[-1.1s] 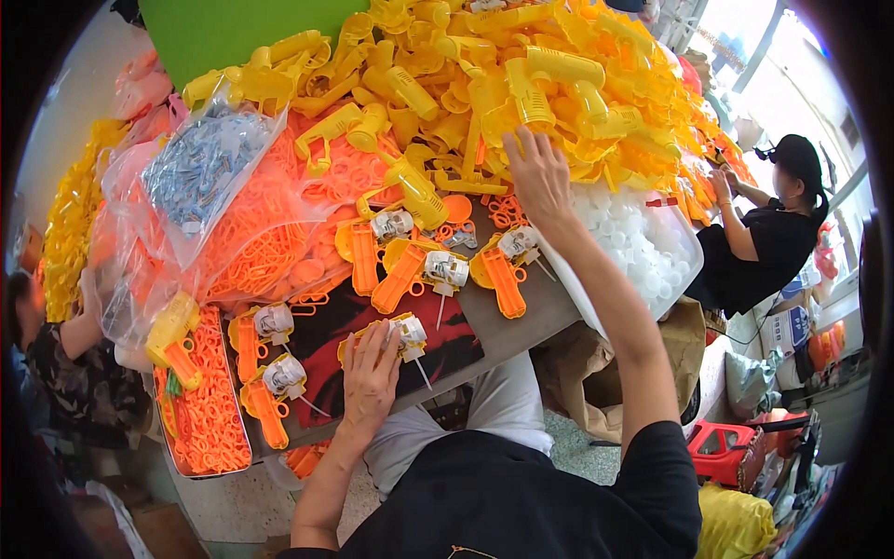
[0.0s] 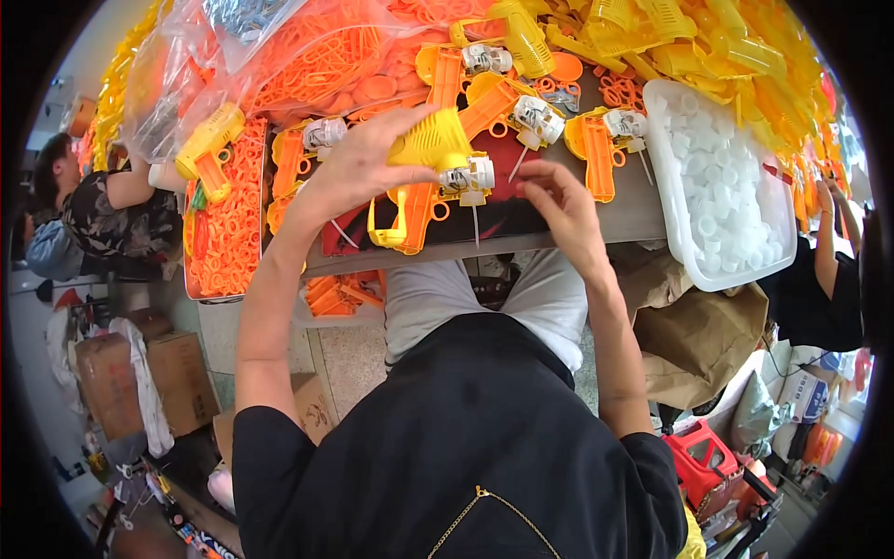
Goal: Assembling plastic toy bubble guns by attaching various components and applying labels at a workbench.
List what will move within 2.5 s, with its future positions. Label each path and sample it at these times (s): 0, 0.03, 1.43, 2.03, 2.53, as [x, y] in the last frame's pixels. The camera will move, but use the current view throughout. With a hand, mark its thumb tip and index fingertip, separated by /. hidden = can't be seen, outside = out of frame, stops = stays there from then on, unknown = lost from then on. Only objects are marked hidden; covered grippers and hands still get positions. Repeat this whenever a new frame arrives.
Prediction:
yellow bubble gun shell half: [430, 144] [432, 150] [445, 182] [452, 188] [452, 189]
left hand: [448, 171]/[445, 97] [444, 180]/[447, 108] [438, 206]/[459, 154] [433, 211]/[460, 161] [434, 215]/[455, 166]
right hand: [526, 175]/[520, 147] [521, 186]/[517, 152] [482, 203]/[477, 144] stops

